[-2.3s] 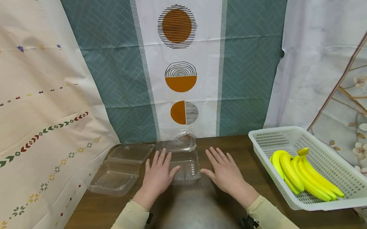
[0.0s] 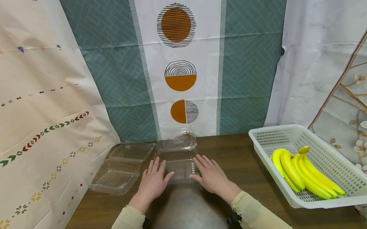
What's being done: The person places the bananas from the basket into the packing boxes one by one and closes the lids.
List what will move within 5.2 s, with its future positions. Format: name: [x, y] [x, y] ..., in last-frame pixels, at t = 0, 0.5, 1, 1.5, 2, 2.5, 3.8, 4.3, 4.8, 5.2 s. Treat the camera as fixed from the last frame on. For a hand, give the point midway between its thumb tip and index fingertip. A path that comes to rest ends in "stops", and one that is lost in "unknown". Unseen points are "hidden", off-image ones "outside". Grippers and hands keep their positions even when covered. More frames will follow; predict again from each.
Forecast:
clear plastic clamshell box: [178, 158] [178, 158] [178, 158] [178, 158] [182, 158] [187, 158] [201, 159] [206, 158] [211, 158] [213, 158]
right hand: [190, 168] [191, 168] [191, 168] [193, 168] [197, 169] [202, 169] [218, 170] [224, 169] [229, 169] [232, 167]

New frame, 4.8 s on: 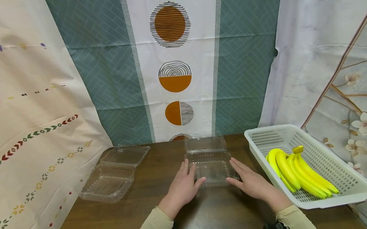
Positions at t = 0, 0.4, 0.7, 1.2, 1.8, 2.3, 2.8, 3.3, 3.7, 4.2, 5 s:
right hand: [226, 171] [229, 169] [232, 168] [233, 168] [233, 167] [231, 168] [227, 168] [226, 168] [226, 167] [228, 161] [240, 149]

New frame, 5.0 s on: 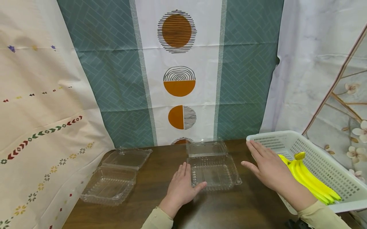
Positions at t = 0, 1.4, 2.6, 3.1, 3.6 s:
right hand: [244, 154] [273, 152] [294, 156] [299, 159] [302, 163]

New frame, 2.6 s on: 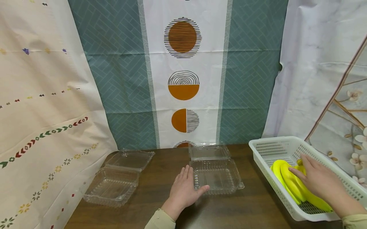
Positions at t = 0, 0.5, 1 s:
right hand: [297, 161] [302, 164] [305, 168]

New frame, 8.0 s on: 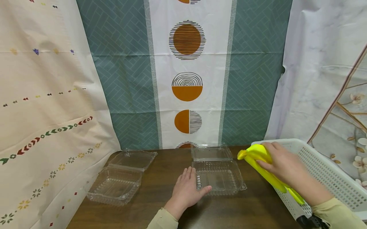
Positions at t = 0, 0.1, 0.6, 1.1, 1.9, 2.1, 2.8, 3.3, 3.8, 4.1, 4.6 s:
yellow banana bunch: [262, 165] [259, 165] [247, 165] [236, 165] [223, 164] [222, 164] [219, 165] [217, 167] [216, 169] stops
right hand: [258, 154] [255, 154] [242, 157] [232, 159] [220, 157] [218, 157] [217, 159] [215, 162] [214, 165] stops

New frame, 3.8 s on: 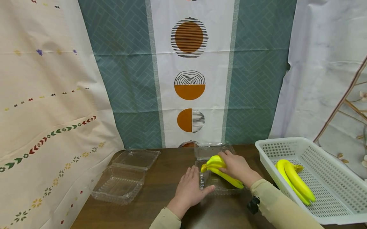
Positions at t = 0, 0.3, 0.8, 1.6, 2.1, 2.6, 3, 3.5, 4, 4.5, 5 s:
right hand: [217, 164] [218, 164] [216, 165] [213, 168] [214, 167] [220, 165] [224, 161] [232, 160] [234, 157] stops

